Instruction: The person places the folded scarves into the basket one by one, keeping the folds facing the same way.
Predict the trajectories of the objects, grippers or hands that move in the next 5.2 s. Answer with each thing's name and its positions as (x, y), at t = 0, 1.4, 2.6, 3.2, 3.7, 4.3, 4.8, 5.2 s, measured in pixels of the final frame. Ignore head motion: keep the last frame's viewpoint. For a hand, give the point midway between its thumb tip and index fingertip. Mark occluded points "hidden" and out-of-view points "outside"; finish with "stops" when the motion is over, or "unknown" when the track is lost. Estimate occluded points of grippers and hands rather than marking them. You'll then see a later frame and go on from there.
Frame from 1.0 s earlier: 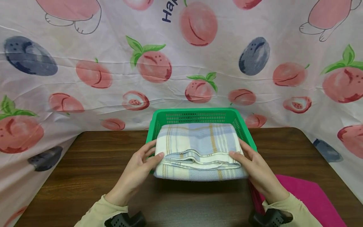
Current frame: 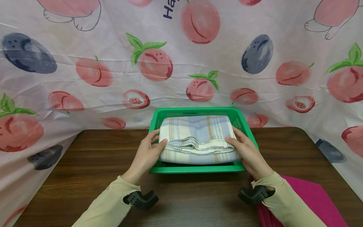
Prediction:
left hand: (159, 133) (160, 140) (169, 148) (168, 149) (164, 159) (164, 178) (164, 190) (165, 195)
right hand: (220, 130) (217, 135) (211, 145) (217, 145) (229, 152) (248, 166) (265, 176) (279, 182)

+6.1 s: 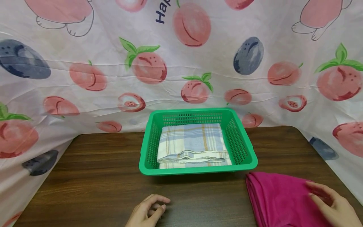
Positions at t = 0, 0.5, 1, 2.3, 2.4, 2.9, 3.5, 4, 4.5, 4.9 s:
folded magenta scarf: (289, 203) (289, 203) (290, 203) (265, 205) (262, 206) (246, 207) (227, 207) (211, 208) (205, 209) (205, 209)
left hand: (162, 203) (162, 203) (161, 204) (163, 205) (163, 205) (163, 206) (164, 208) (163, 208) (163, 209) (158, 213)
right hand: (299, 186) (307, 191) (307, 194) (282, 195) (280, 195) (263, 195) (245, 196) (229, 198) (224, 199) (235, 202)

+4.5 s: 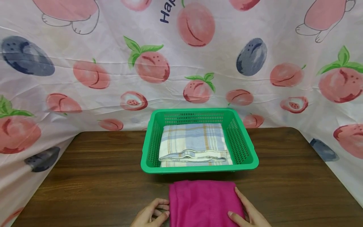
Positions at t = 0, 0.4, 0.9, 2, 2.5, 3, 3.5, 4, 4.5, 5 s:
folded magenta scarf: (205, 208) (206, 208) (206, 207) (204, 207) (203, 207) (204, 208) (205, 207) (205, 206) (204, 204) (204, 198)
left hand: (164, 207) (159, 211) (163, 212) (187, 206) (185, 206) (180, 202) (180, 203) (178, 204) (176, 202) (173, 195)
right hand: (225, 199) (235, 201) (236, 207) (216, 203) (213, 203) (219, 206) (222, 205) (224, 204) (225, 201) (229, 191)

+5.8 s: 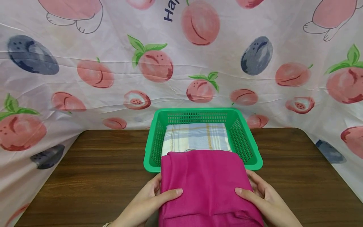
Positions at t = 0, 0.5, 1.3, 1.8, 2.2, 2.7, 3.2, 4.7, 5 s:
folded magenta scarf: (206, 188) (204, 174) (201, 156) (200, 149) (200, 144) (200, 134) (197, 126) (199, 141) (199, 142)
left hand: (173, 179) (171, 164) (170, 147) (169, 140) (169, 135) (169, 124) (166, 118) (167, 137) (165, 139)
right hand: (232, 176) (229, 160) (224, 142) (222, 136) (221, 131) (221, 123) (219, 117) (218, 132) (218, 135)

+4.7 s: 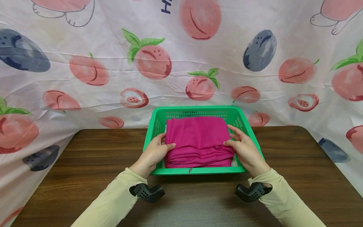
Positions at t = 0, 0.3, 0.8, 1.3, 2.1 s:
left hand: (165, 137) (164, 139) (170, 143) (178, 161) (177, 160)
right hand: (219, 132) (218, 135) (214, 141) (210, 156) (206, 158)

